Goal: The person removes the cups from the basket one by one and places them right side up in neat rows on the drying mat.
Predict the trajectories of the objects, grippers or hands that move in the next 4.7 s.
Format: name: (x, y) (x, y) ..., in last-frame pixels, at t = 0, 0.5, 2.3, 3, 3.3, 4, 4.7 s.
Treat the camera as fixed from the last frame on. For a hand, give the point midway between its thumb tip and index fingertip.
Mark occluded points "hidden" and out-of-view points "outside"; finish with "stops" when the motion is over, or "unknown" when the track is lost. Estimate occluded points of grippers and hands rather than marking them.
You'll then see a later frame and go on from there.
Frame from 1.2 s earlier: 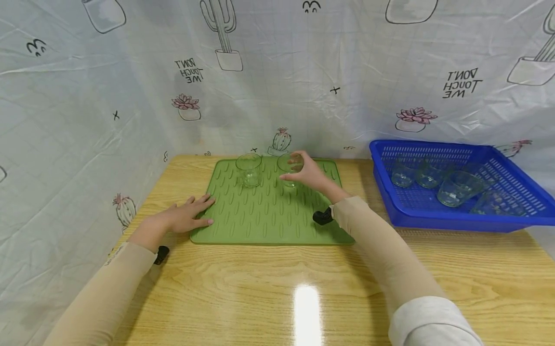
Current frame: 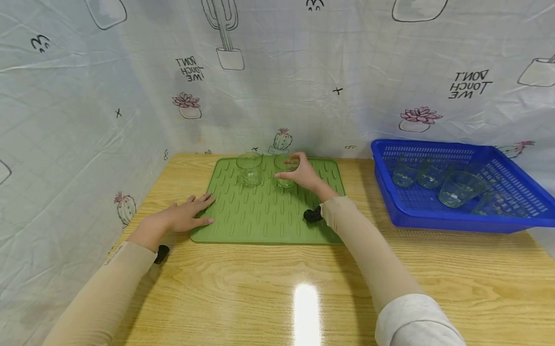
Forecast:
right hand: (280, 164) (281, 163) (283, 163) (287, 162) (292, 163) (302, 162) (311, 161)

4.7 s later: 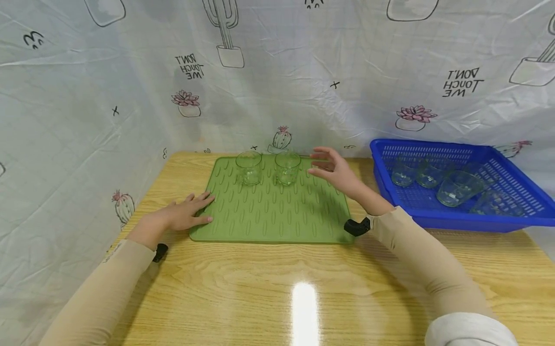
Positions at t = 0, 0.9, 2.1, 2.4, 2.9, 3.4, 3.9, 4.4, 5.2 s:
right hand: (310, 159) (359, 135) (411, 134) (414, 141) (413, 145) (411, 151) (404, 163) (402, 165) (404, 170)

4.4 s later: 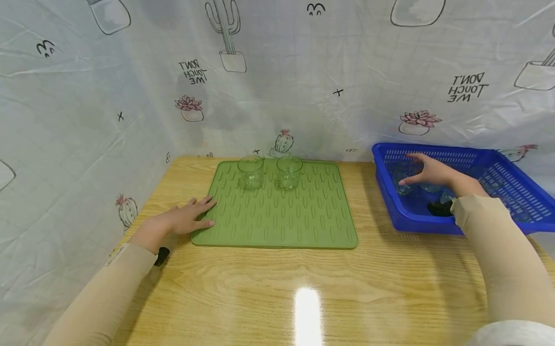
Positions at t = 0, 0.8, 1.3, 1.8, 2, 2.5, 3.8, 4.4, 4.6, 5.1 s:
clear glass cup: (405, 179) (405, 181) (402, 169) (406, 164) (409, 163) (408, 162) (381, 163) (358, 164) (351, 163) (340, 162)
right hand: (404, 169) (407, 174) (408, 161) (409, 153) (408, 152) (408, 152) (374, 153) (352, 155) (346, 153) (335, 153)

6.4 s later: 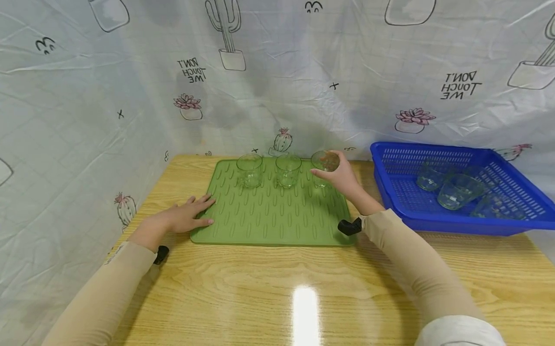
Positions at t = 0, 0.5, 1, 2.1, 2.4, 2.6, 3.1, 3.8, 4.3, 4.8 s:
right hand: (317, 160) (320, 163) (320, 162) (321, 163) (322, 161) (324, 160) (328, 158) (329, 161) (328, 165) (344, 172)

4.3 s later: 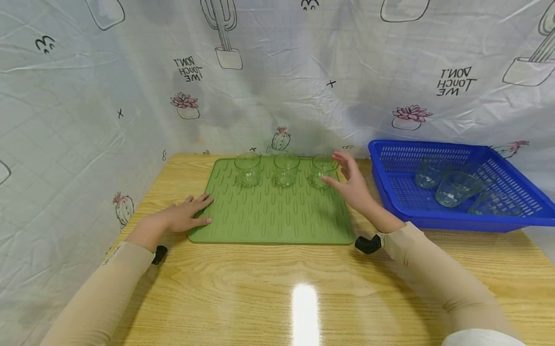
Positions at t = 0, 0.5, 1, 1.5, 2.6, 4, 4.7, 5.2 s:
clear glass cup: (456, 189) (456, 189) (456, 189) (456, 189) (456, 189) (454, 191) (450, 192) (443, 194)
right hand: (327, 164) (343, 171) (379, 169) (410, 168) (457, 175) (456, 183) (451, 184) (443, 187)

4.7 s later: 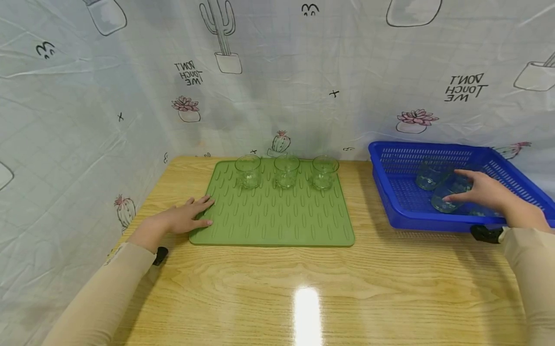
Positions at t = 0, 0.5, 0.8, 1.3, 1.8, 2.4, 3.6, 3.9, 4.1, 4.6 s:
clear glass cup: (450, 193) (443, 195) (438, 195) (436, 196) (438, 192) (439, 187) (434, 181) (427, 178) (417, 174) (384, 174)
right hand: (452, 186) (443, 188) (441, 189) (438, 193) (437, 186) (438, 179) (428, 173) (420, 170) (410, 168) (376, 168)

